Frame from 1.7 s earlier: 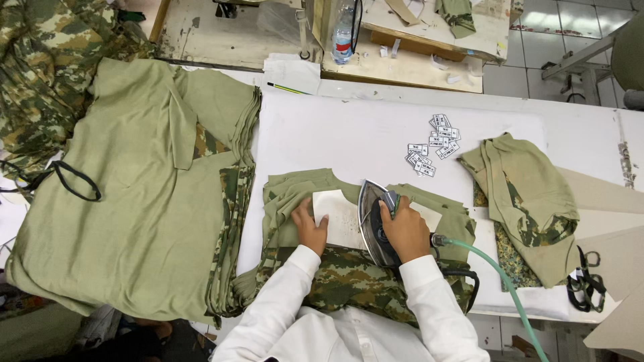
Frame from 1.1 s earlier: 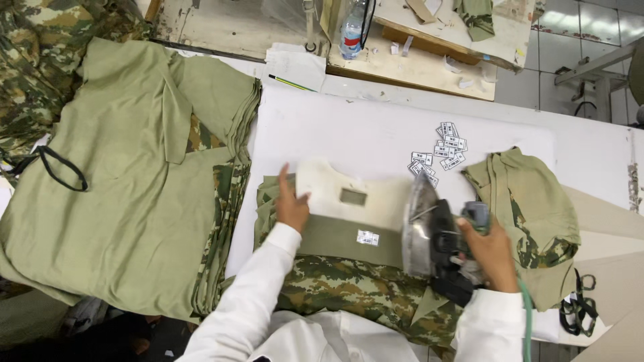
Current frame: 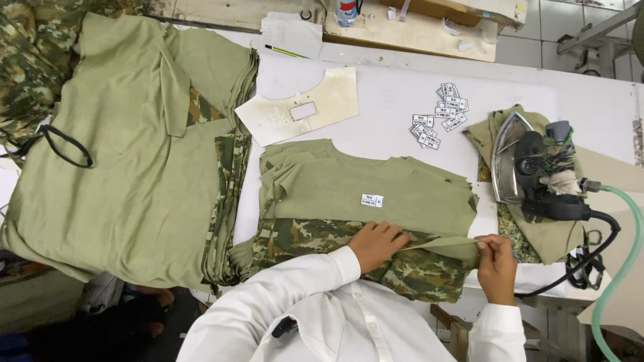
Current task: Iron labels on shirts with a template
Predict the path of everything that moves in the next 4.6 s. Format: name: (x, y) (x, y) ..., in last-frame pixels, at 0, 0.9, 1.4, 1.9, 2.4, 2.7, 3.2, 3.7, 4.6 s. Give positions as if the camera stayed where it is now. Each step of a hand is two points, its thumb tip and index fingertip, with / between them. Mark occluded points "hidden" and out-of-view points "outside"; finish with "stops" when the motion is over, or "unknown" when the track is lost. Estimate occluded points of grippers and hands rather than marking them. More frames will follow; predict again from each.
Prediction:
cream template with window: (303, 112) (303, 112) (303, 112) (303, 112) (305, 106) (368, 112) (378, 198) (372, 197) (371, 195)
green and camouflage shirt panel: (402, 256) (373, 185) (381, 190) (371, 201) stops
left hand: (380, 248)/(405, 236) (330, 162)/(333, 136) (379, 212)/(393, 195) (275, 136)/(246, 116) (267, 105)/(243, 83) (346, 121)/(332, 101) (332, 183)/(314, 162) (358, 202)/(354, 171) (357, 200)/(348, 168)
right hand: (483, 244)/(485, 240) (420, 180)/(418, 174) (425, 180)/(425, 182) (442, 205)/(462, 200) (459, 201)/(470, 190) (461, 191)/(486, 172) (393, 202)/(408, 182) (389, 199)/(407, 177) (391, 194)/(412, 174)

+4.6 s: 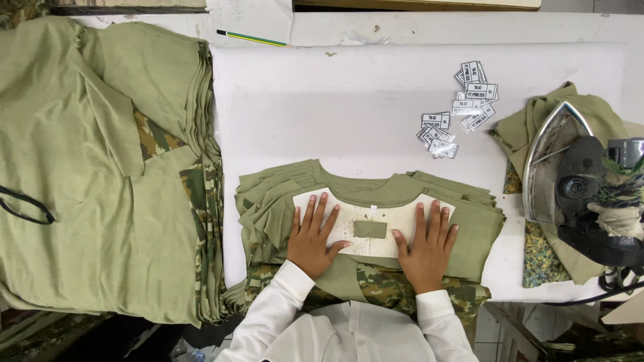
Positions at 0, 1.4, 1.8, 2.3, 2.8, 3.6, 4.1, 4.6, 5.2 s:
small white printed label: hidden hidden (451, 148) (454, 148) (449, 148) (444, 122) (438, 123) (367, 229) (372, 231)
left hand: (352, 245)/(339, 206) (344, 251)/(345, 221) (344, 251)/(346, 222) (344, 252)/(346, 221) (344, 251)/(345, 222) (340, 251)/(342, 222) (343, 250)/(344, 220) (346, 253)/(347, 222) (346, 255)/(363, 237)
right hand: (394, 231)/(420, 205) (452, 166)/(461, 152) (448, 152)/(457, 144) (459, 148)/(461, 147) (450, 156)/(459, 145) (439, 123)/(438, 119) (448, 127)/(446, 128) (378, 232)/(378, 228) (379, 235)/(388, 232)

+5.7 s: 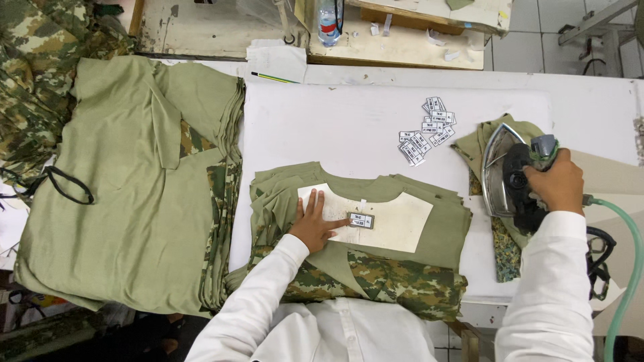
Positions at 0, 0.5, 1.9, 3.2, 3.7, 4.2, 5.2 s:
steam iron: (519, 181) (400, 211) (374, 220) (522, 176) stops
green and camouflage shirt panel: (374, 279) (374, 279) (374, 279) (374, 279) (352, 262) (363, 220) (365, 218)
left hand: (334, 231)/(350, 217) (335, 234)/(347, 218) (335, 233)/(338, 201) (343, 271)/(360, 248) (320, 227)/(324, 220) (317, 184)/(321, 170) (316, 201)/(311, 193)
right hand: (527, 168)/(553, 160) (409, 218)/(423, 202) (365, 200)/(385, 205) (529, 153)/(568, 139) (395, 273)/(392, 251) (422, 207)/(416, 198) (435, 210)/(430, 205)

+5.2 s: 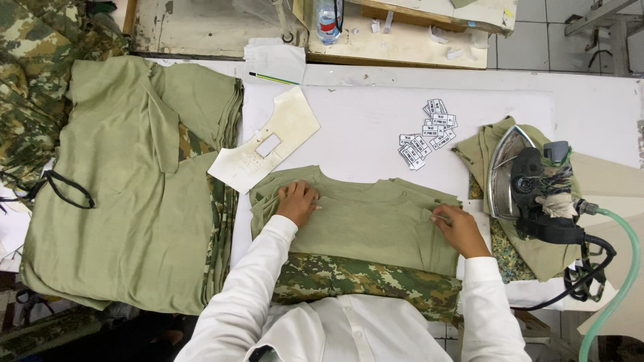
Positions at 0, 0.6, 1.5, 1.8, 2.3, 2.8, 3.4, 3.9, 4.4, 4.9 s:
cream template with window: (268, 145) (268, 145) (271, 145) (270, 145) (274, 146) (383, 222) (364, 219) (363, 213) stops
green and camouflage shirt panel: (367, 223) (362, 222) (362, 254) stops
left hand: (318, 206)/(313, 198) (313, 183)/(321, 169) (245, 176)/(209, 177) (251, 166)/(223, 156) (241, 164)/(227, 130) (342, 207)/(319, 166) (339, 224)/(330, 198) stops
right hand: (437, 217)/(432, 212) (408, 209)/(410, 207) (444, 230)/(453, 211) (415, 241)/(420, 217) (423, 244)/(427, 222) (440, 240)/(442, 225) (389, 225)/(403, 204) stops

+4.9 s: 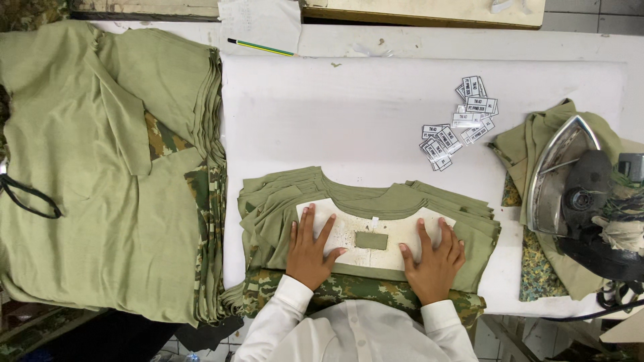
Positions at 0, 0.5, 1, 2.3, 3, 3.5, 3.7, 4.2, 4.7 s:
cream template with window: (371, 240) (371, 240) (371, 239) (371, 244) (372, 252) (362, 263) stops
left hand: (345, 249)/(333, 216) (345, 248)/(342, 218) (344, 247)/(340, 219) (345, 250)/(340, 220) (349, 258)/(341, 223) (352, 269)/(347, 232) stops
right hand: (402, 245)/(421, 222) (402, 245)/(420, 222) (402, 244)/(420, 221) (403, 246)/(420, 222) (403, 247)/(421, 225) (445, 175)/(450, 172) (442, 155)/(452, 155) (458, 158)/(463, 159) (454, 161)/(462, 164)

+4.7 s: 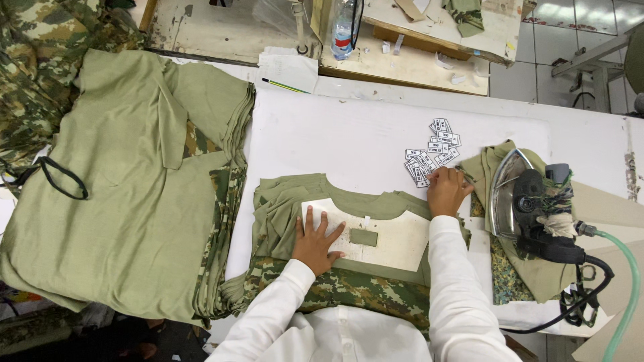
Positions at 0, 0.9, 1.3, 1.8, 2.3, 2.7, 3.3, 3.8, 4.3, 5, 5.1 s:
steam iron: (529, 204) (529, 204) (525, 205) (409, 230) (389, 237) (377, 223) (372, 233) (378, 233) (517, 205) (523, 206) (523, 206)
cream template with window: (363, 237) (363, 237) (363, 237) (363, 237) (363, 237) (363, 237) (363, 237) (349, 227) (299, 147) stops
small white printed label: (429, 179) (363, 236) stops
left hand: (346, 255)/(344, 223) (346, 252)/(356, 230) (344, 250)/(356, 230) (344, 252)/(355, 229) (345, 252)/(354, 229) (344, 252)/(348, 222) (327, 226)/(312, 206) (321, 237)/(298, 212) (270, 178)/(248, 160) (323, 295)/(326, 289) (349, 302)/(350, 297)
right hand: (430, 177)/(436, 178) (367, 233)/(377, 225) (538, 188)/(570, 186) (421, 232)/(434, 211) (386, 225)/(406, 212) (376, 201)/(395, 198) (373, 215)/(391, 215) (377, 219)/(400, 219) (525, 201)/(550, 189) (411, 309)/(414, 311) (414, 300)/(416, 304)

